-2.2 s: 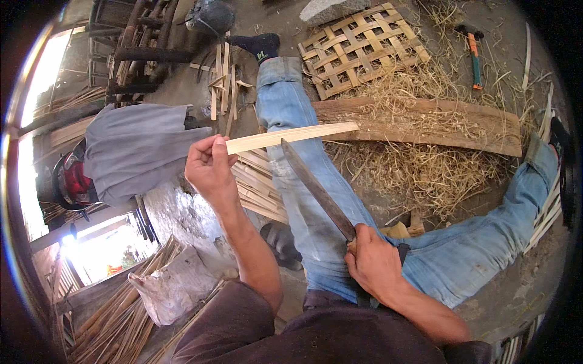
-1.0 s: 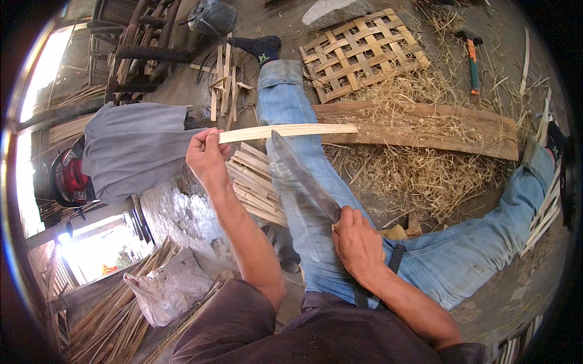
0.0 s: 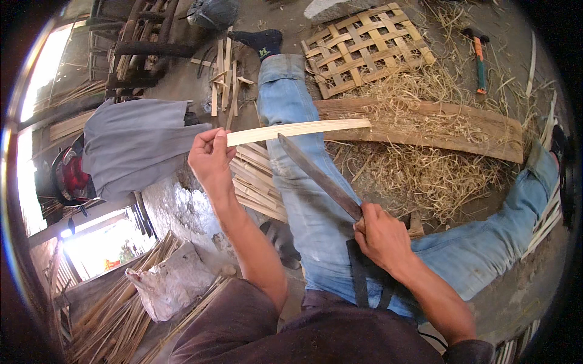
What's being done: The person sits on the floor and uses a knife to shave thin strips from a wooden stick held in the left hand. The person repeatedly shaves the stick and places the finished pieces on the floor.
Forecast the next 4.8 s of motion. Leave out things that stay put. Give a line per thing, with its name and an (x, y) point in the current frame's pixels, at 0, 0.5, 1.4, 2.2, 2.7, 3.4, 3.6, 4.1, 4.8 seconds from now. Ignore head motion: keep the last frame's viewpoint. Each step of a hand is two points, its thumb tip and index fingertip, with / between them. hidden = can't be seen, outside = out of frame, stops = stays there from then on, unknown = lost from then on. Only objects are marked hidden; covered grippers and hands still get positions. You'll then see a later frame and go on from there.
large knife with wooden handle: (337, 193) (337, 180) (335, 190) (336, 186) (341, 188) (360, 181) (366, 173) (356, 167) (326, 201)
flat pale bamboo strip: (295, 129) (298, 132) (295, 129) (294, 130) (296, 131) (296, 119) (297, 118) (299, 120) (314, 135)
left hand: (219, 131)/(220, 131) (223, 136)/(222, 136) (220, 131)/(222, 132) (221, 133)/(223, 133) (223, 133)/(225, 133) (221, 109)/(229, 103) (218, 108)/(229, 103) (217, 116)/(230, 110) (182, 167)/(200, 138)
right hand: (357, 230)/(367, 215) (353, 215)/(363, 205) (356, 217)/(362, 204) (356, 214)/(362, 200) (359, 216)/(366, 201) (363, 211)/(371, 192) (369, 206)/(378, 187) (361, 197)/(372, 181) (366, 243)/(380, 233)

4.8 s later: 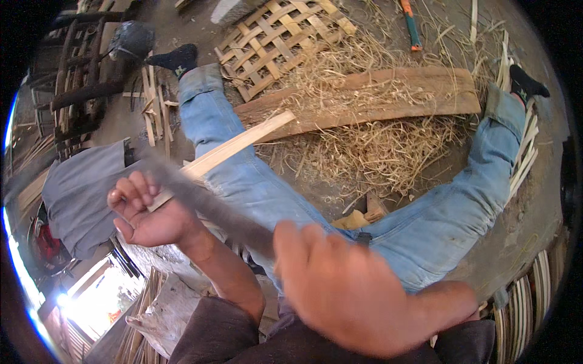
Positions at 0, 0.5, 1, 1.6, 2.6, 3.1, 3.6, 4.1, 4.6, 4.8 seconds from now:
large knife with wooden handle: (239, 225) (304, 161) (339, 147) (283, 173) (298, 153) (319, 157) (311, 157) (271, 169) (244, 178) (271, 165)
flat pale bamboo strip: (221, 153) (208, 161) (198, 162) (185, 174) (188, 163) (203, 159) (188, 156) (188, 151) (195, 140) (195, 148)
left hand: (111, 225)/(115, 195) (114, 239)/(132, 209) (108, 256)/(115, 223) (101, 222)/(116, 197) (100, 197)/(113, 182) (103, 194)/(120, 179) (135, 164)/(123, 142) (129, 170)/(119, 142) (119, 168)/(127, 139) (124, 171)/(136, 157)
right hand: (296, 256)/(307, 244) (313, 181)/(319, 167) (341, 173)/(349, 158) (290, 195)/(301, 182) (307, 178)/(312, 166) (326, 179)/(333, 169) (324, 184)/(330, 166) (300, 217)/(303, 184) (282, 225)/(282, 182) (282, 207)/(292, 184)

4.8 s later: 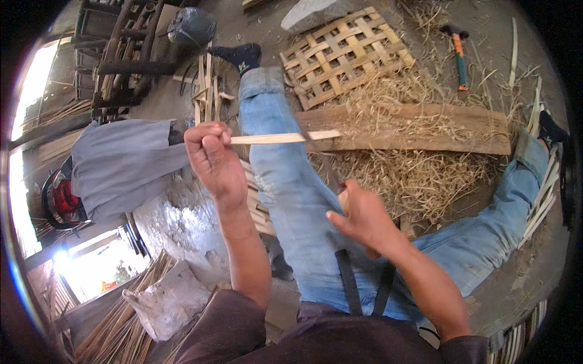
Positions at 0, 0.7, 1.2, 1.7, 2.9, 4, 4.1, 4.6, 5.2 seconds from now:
large knife with wooden handle: (332, 173) (319, 186) (360, 174) (363, 161) (330, 164) (322, 199) (318, 199) (337, 191) (305, 198)
flat pale bamboo strip: (281, 138) (284, 138) (291, 137) (274, 136) (284, 150) (303, 157) (303, 156) (304, 150) (307, 153)
left hand: (204, 141)/(214, 131) (208, 150)/(216, 139) (204, 146)/(213, 139) (191, 140)/(195, 135) (189, 159)/(177, 144) (207, 216)/(211, 201) (213, 224)/(215, 209) (208, 223)/(214, 209) (199, 205)/(210, 199)
right hand: (335, 212)/(347, 194) (333, 218)/(337, 198) (365, 197)/(372, 187) (368, 192)/(377, 185) (347, 199)/(354, 187) (335, 225)/(339, 211) (339, 228)/(344, 212) (353, 217)/(355, 199) (327, 230)/(331, 217)

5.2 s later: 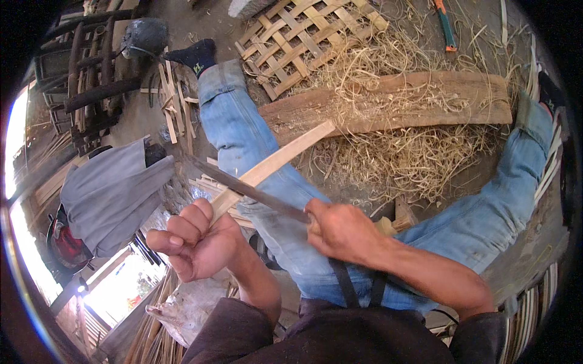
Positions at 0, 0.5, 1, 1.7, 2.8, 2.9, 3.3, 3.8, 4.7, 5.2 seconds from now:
large knife with wooden handle: (281, 207) (313, 187) (346, 164) (360, 154) (344, 162) (335, 174) (349, 159) (326, 165) (340, 170) (342, 163)
flat pale bamboo strip: (264, 168) (274, 171) (288, 165) (249, 182) (246, 179) (253, 176) (252, 180) (249, 174) (255, 189) (271, 187)
left hand: (164, 258)/(174, 246) (181, 277)/(183, 259) (191, 285)/(187, 264) (158, 296)/(164, 284) (163, 272)/(168, 252) (164, 271)/(169, 250) (160, 264)/(172, 250) (149, 224)/(164, 228) (190, 280)/(204, 230) (221, 299)/(229, 244)
right hand: (309, 239)/(312, 222) (336, 214)/(342, 200) (360, 193)/(365, 179) (368, 182)/(374, 172) (357, 191)/(364, 179) (359, 192)/(365, 180) (359, 188)/(367, 178) (345, 184)/(350, 176) (355, 185)/(357, 172) (365, 183)/(365, 170)

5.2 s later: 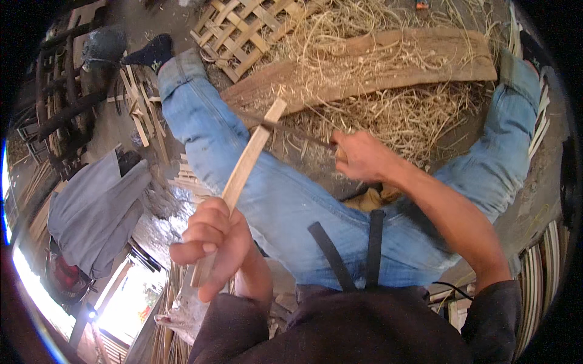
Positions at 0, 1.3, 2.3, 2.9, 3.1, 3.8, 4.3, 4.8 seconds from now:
large knife with wooden handle: (316, 142) (372, 125) (358, 153) (359, 182) (410, 123) (350, 210) (359, 213) (392, 196)
flat pale bamboo strip: (237, 180) (312, 246) (307, 254) (305, 266) (307, 270) (311, 262) (306, 276) (327, 260)
left hand: (206, 308)/(203, 248) (272, 237)/(289, 213) (309, 242)/(326, 236) (306, 248)/(326, 250) (306, 255)/(325, 257) (311, 254)/(327, 250) (307, 261)/(327, 268) (337, 251)/(345, 241)
right hand: (343, 160)/(342, 146) (336, 194)/(347, 171) (400, 184)/(405, 173) (402, 205)/(406, 196) (426, 182)/(431, 174) (409, 212)/(411, 203) (407, 211)/(413, 202) (427, 215)/(434, 205)

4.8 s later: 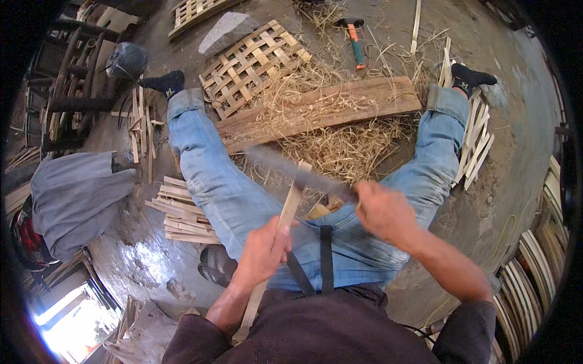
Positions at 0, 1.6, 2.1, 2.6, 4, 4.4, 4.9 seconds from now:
large knife with wooden handle: (328, 187) (316, 130) (316, 130) (316, 130) (322, 134) (337, 131) (334, 133)
right hand: (362, 205)/(366, 195) (429, 185)/(439, 173) (553, 254)/(554, 249) unknown

